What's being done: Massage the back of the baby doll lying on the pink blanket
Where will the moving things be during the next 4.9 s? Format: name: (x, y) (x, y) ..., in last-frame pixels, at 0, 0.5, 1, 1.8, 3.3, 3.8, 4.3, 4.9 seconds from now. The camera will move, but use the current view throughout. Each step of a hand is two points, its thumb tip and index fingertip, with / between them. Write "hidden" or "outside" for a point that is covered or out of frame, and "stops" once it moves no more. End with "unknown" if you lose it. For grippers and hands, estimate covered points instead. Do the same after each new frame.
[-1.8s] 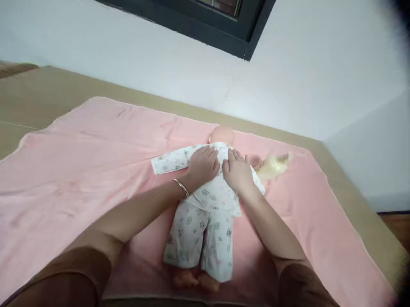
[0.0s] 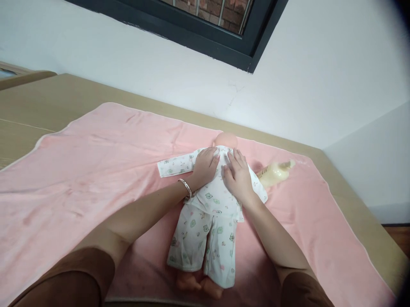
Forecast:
baby doll in white patterned pajamas: (213, 205) (213, 203) (211, 199) (208, 194) stops
left hand: (217, 155)/(219, 150) (214, 154)/(217, 149) (210, 153)/(214, 147) (289, 173)/(292, 184) unknown
right hand: (225, 167)/(225, 153) (226, 167)/(224, 154) (215, 179)/(218, 162) (291, 166)/(282, 167) (228, 231)/(233, 173) (217, 271)/(223, 200) (216, 245)/(231, 183) (230, 174)/(222, 160)

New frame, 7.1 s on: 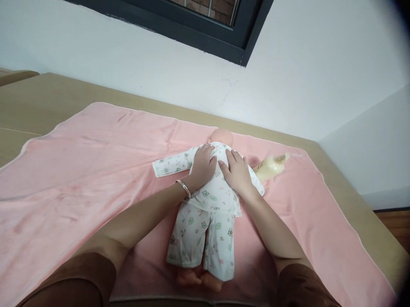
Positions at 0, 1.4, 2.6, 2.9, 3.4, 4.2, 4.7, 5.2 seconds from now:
left hand: (213, 157)/(216, 149) (218, 160)/(215, 154) (217, 159)/(215, 148) (217, 159)/(215, 148) (218, 160)/(214, 148) (218, 160)/(217, 153) (218, 160)/(219, 153) (220, 161)/(222, 156)
right hand: (221, 161)/(226, 150) (224, 164)/(223, 160) (226, 158)/(228, 150) (227, 158)/(228, 150) (226, 159)/(228, 150) (225, 162)/(227, 157) (224, 165)/(226, 154) (224, 165)/(224, 152)

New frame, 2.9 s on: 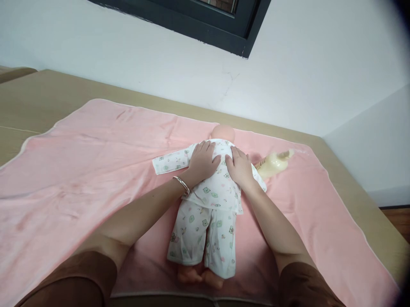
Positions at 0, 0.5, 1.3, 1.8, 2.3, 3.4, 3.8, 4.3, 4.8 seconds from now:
left hand: (218, 155)/(215, 144) (218, 157)/(215, 144) (219, 157)/(218, 149) (219, 157)/(220, 150) (221, 158)/(223, 152) (216, 155)/(216, 144) stops

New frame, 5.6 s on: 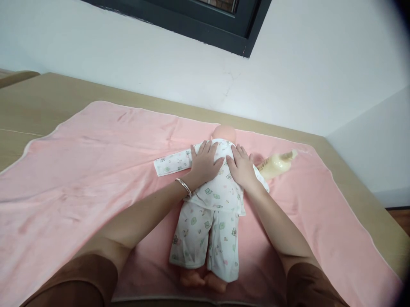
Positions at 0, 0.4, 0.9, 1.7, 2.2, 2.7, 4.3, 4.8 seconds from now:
left hand: (221, 157)/(218, 144) (214, 151)/(215, 139) (212, 151)/(214, 141) (213, 150)/(215, 144) (242, 222)/(255, 215) (274, 152)/(283, 155) unknown
right hand: (228, 156)/(232, 145) (222, 161)/(222, 148) (220, 163)/(221, 149) (216, 193)/(215, 171) (300, 183)/(299, 153) (296, 165)/(294, 151) unknown

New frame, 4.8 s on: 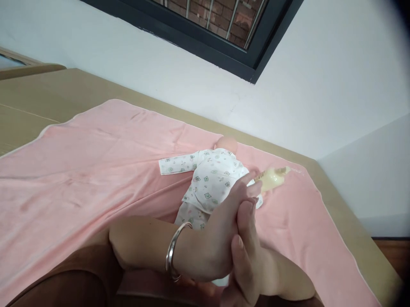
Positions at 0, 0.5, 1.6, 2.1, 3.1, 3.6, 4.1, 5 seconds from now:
right hand: (203, 284)/(222, 233) (215, 249)/(246, 187) (215, 174)/(211, 163) (218, 175)/(216, 163) (220, 173)/(220, 161) (228, 164)/(231, 157) (230, 164)/(231, 157) (227, 168)/(230, 162)

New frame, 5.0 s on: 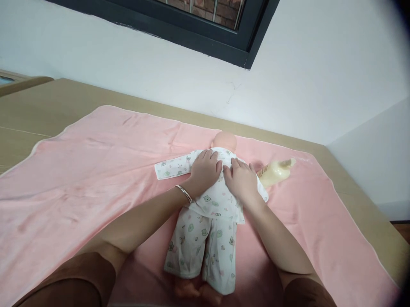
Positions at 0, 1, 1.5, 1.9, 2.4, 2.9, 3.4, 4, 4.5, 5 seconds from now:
left hand: (219, 161)/(219, 155) (220, 162)/(225, 154) (220, 163)/(225, 160) (219, 164)/(222, 163) (218, 161)/(220, 154) (217, 162)/(220, 156) (218, 163)/(221, 162) (217, 162)/(221, 153) stops

